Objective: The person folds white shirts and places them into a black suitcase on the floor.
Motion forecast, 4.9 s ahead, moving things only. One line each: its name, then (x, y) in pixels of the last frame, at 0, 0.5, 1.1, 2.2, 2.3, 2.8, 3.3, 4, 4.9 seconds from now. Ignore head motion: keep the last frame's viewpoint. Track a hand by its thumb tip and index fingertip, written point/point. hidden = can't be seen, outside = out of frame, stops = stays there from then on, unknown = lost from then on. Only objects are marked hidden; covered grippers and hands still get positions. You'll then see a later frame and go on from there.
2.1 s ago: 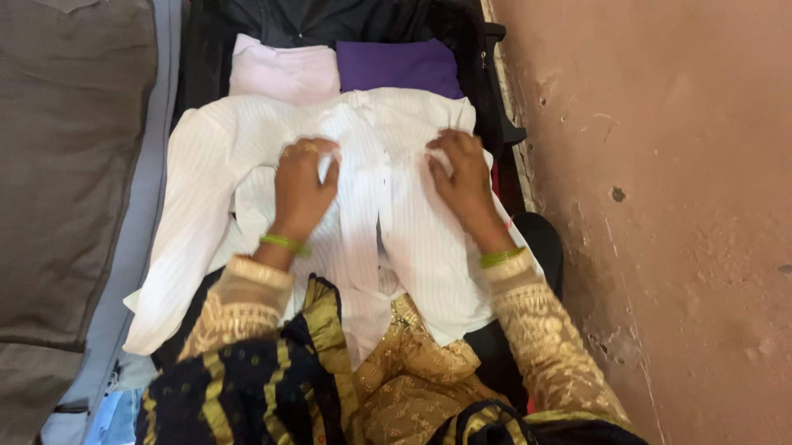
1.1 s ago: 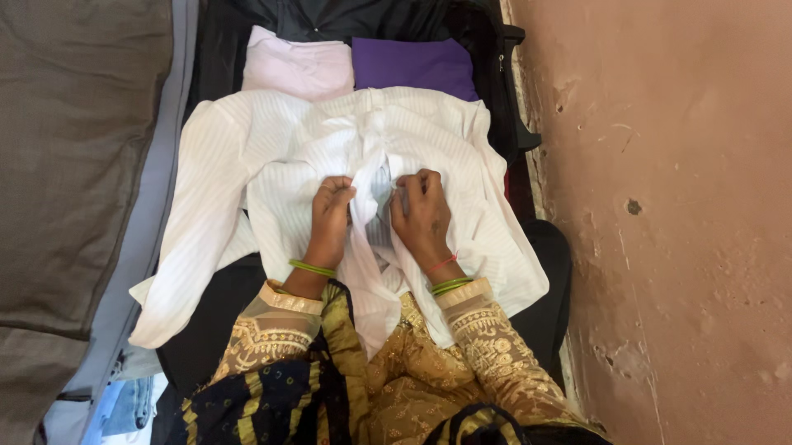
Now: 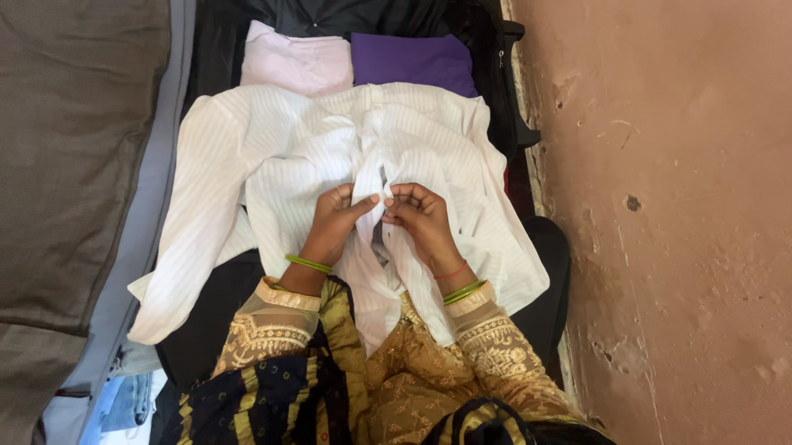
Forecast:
white striped long-sleeved shirt: (369, 179) (369, 181) (369, 182) (385, 187) (389, 189) (381, 191) (382, 180) (372, 177) (373, 181)
left hand: (374, 198)/(377, 191) (378, 199)/(379, 193) (380, 199)/(379, 198) (387, 163)/(375, 163) (388, 149)/(380, 143) (359, 181)/(360, 171) (378, 186)/(373, 183) (369, 186)/(366, 186) (385, 199)/(385, 190)
right hand: (394, 202)/(391, 191) (389, 201)/(389, 195) (395, 201)/(391, 194) (411, 168)/(403, 163) (414, 147)/(404, 143) (431, 165)/(430, 158) (410, 202)/(414, 191) (413, 195)/(412, 191) (399, 195)/(403, 191)

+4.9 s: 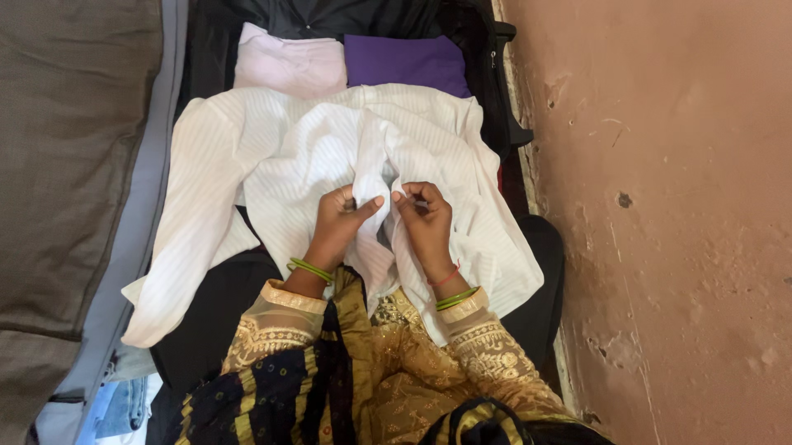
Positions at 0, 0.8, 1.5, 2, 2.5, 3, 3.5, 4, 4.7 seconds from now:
white striped long-sleeved shirt: (369, 183) (369, 185) (369, 181) (366, 179) (367, 174) (366, 186) (365, 190) (360, 200) (364, 222)
left hand: (381, 201)/(381, 192) (382, 202)/(381, 195) (383, 200)/(385, 200) (378, 192)/(383, 184) (375, 193)/(383, 191) (360, 137)/(355, 125) (368, 268)/(354, 235) (258, 229)/(272, 233) (340, 340)/(355, 330)
right hand: (395, 197)/(399, 193) (398, 203)/(391, 194) (389, 203)/(391, 196) (393, 195)/(390, 187) (384, 196)/(386, 191) (417, 173)/(423, 153) (401, 290)/(405, 253) (500, 196)/(481, 189) (445, 322)/(421, 313)

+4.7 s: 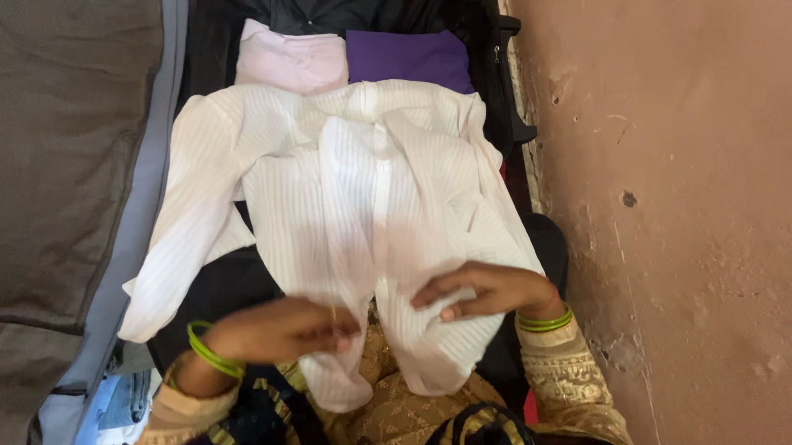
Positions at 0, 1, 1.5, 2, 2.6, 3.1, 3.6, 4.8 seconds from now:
white striped long-sleeved shirt: (365, 216) (369, 217) (340, 217) (347, 237) (344, 237) (318, 239) (346, 298) (384, 163)
left hand: (340, 335)/(356, 325) (332, 291)/(335, 286) (290, 179)/(326, 173) (354, 196)/(325, 161) (352, 156)/(331, 156) (218, 207)/(244, 190) (394, 391)/(401, 392) (91, 76)/(81, 52)
right hand: (446, 318)/(422, 309) (558, 171)/(554, 171) (334, 337)/(328, 338) (333, 406)/(327, 402) (339, 414)/(328, 404) (401, 283)/(382, 273) (304, 242)/(273, 238) (656, 104)/(659, 74)

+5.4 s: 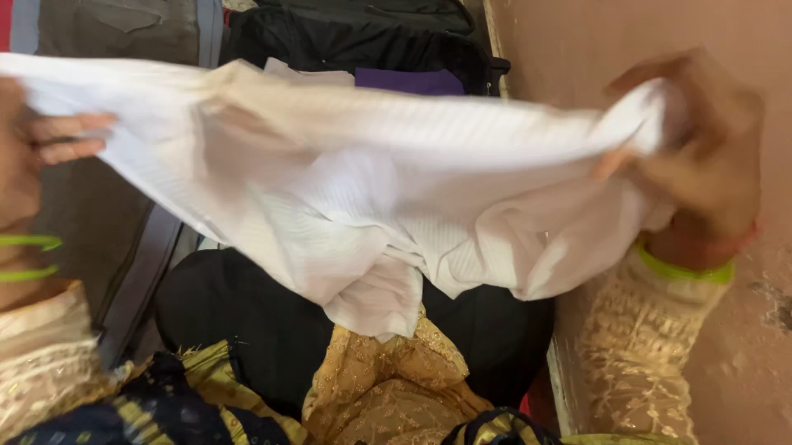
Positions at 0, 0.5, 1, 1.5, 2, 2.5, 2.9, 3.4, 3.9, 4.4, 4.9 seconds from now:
white striped long-sleeved shirt: (371, 185) (372, 325) (384, 151) (375, 135) (379, 149) (370, 145) (370, 153) (364, 162) (368, 160) (366, 169) (366, 173)
left hand: (74, 101)/(78, 92) (218, 60)/(211, 41) (265, 55)/(253, 25) (246, 198)/(226, 188) (309, 211)/(297, 199) (248, 175)/(212, 171) (278, 184)/(286, 191) (157, 150)/(172, 158) (222, 180)/(228, 166) (134, 195)/(146, 186) (220, 220)/(234, 202)
right hand: (628, 134)/(634, 92) (551, 186)/(560, 145) unknown

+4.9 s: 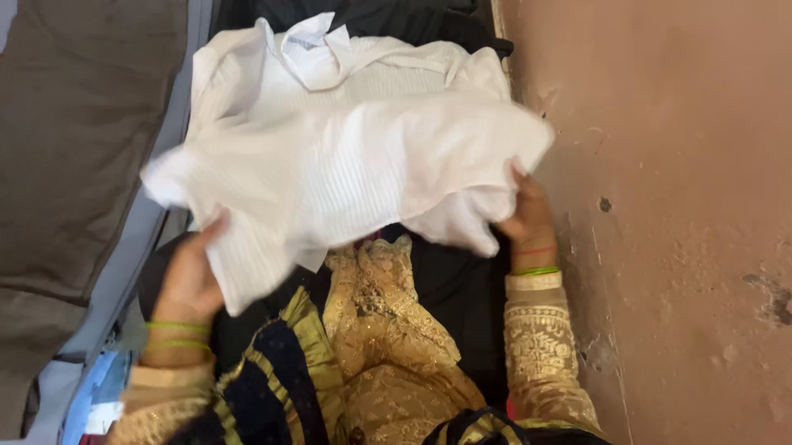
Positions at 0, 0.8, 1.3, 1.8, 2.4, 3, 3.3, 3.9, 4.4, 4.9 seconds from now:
white striped long-sleeved shirt: (353, 161) (352, 208) (358, 207) (362, 217) (359, 209) (362, 212) (359, 206) (354, 187) (349, 174) (354, 185)
left hand: (199, 209)/(215, 190) (162, 340)/(214, 306) (162, 320)/(183, 330) (92, 346)/(90, 346) (324, 397)/(341, 366) (309, 362)/(333, 351) (344, 356)/(360, 337) (405, 314)/(430, 274) (402, 314)/(423, 274) (387, 160)/(403, 154)
right hand: (521, 174)/(499, 149) (548, 285)/(527, 272) (550, 284)/(547, 271) (588, 305)/(572, 274) (535, 311)/(540, 296) (527, 338)/(525, 332) (531, 264)/(529, 251) (515, 115)/(518, 122) outside/(606, 30) outside

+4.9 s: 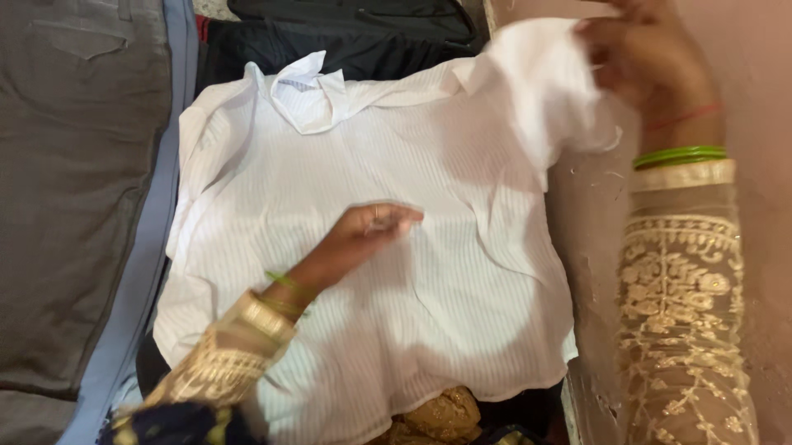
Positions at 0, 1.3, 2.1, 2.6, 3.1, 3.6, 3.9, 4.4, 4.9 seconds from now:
white striped long-sleeved shirt: (371, 253) (322, 213) (330, 172) (337, 178) (334, 201) (338, 207) (357, 237) (360, 275) (371, 287)
left hand: (406, 228)/(421, 216) (403, 257)/(407, 238) (394, 221)/(379, 227) (372, 218)/(378, 221) (264, 170)/(273, 178) (253, 153)/(250, 178) (268, 188)/(234, 213) (238, 384)/(164, 372) (206, 441)/(191, 411)
right hand: (576, 30)/outside (368, 91)/(355, 81) outside (414, 93)/(388, 91) (355, 79)/(343, 71) (423, 95)/(421, 93) (543, 209)/(541, 205) (555, 300)/(563, 290) (574, 347)/(561, 315)

